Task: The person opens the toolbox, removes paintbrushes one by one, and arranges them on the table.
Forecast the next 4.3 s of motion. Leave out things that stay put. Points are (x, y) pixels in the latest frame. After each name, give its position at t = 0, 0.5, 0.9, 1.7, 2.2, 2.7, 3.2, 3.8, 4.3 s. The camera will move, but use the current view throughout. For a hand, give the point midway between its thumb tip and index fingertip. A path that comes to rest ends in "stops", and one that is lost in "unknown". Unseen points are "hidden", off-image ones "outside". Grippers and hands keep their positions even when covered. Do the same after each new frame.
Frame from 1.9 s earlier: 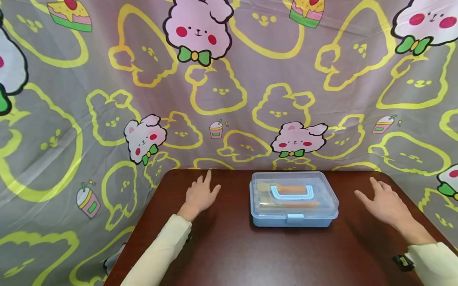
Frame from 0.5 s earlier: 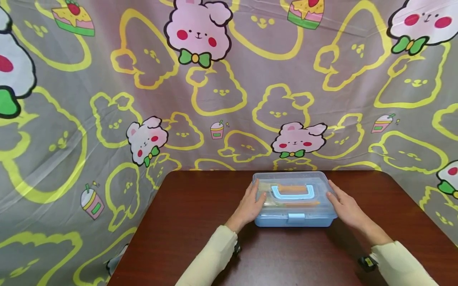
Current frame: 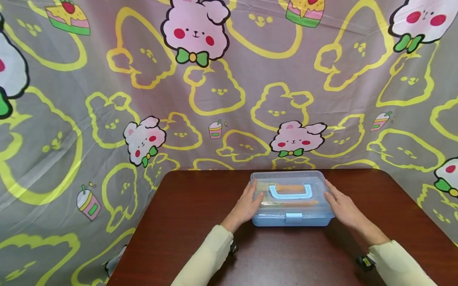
blue plastic toolbox with clear lid: (292, 199) (288, 201) (285, 203) (278, 207) (276, 209) (274, 211) (272, 212) stops
left hand: (259, 186) (255, 187) (252, 188) (245, 194) unknown
right hand: (326, 185) (322, 187) (318, 189) (312, 194) (309, 197) (308, 199) (306, 200) stops

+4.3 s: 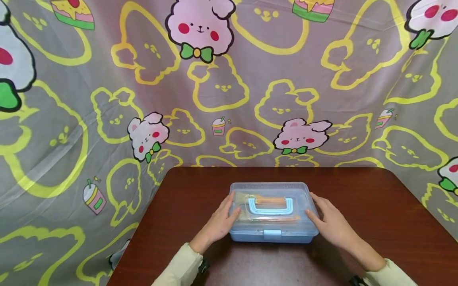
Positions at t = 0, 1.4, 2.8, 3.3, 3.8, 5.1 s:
right hand: (308, 202) (284, 248) (276, 240) (276, 239) (277, 240) (281, 240)

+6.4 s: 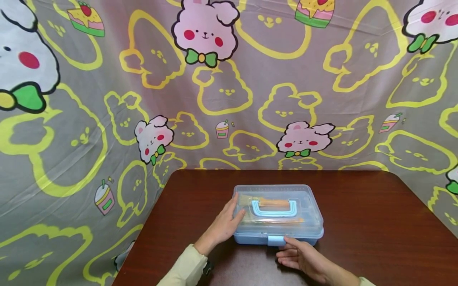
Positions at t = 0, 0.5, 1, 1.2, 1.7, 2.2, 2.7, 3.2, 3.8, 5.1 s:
right hand: (282, 245) (283, 248) (286, 249) (290, 248) (308, 236) (317, 217) (313, 217) (313, 218) (314, 218) (319, 211)

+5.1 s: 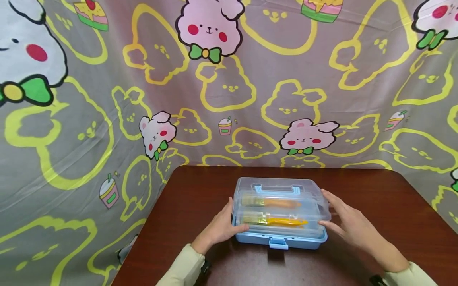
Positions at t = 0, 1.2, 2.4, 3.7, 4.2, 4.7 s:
right hand: (321, 210) (320, 188) (323, 168) (319, 168) (317, 169) (314, 171)

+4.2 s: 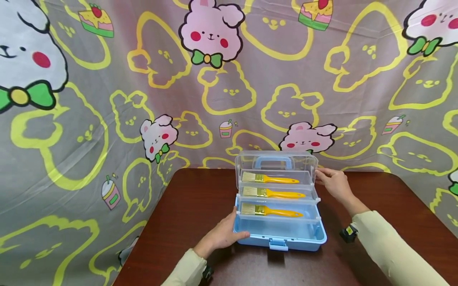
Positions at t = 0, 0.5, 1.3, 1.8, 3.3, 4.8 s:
right hand: (316, 170) (313, 172) (310, 174) (310, 177) (316, 182) (295, 200)

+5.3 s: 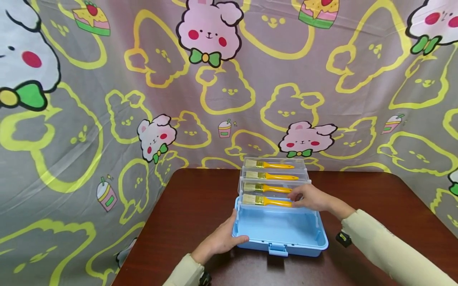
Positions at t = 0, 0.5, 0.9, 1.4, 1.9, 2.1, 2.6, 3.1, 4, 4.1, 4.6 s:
yellow-handled paintbrush: (270, 202) (270, 201) (270, 201) (271, 199) (271, 199) (271, 198) (271, 200) (274, 198) (290, 192) (292, 192) (310, 189)
right hand: (289, 203) (286, 204) (285, 206) (286, 203) (284, 200) (284, 200) (282, 201) (285, 200) (305, 198) (308, 198) (328, 199)

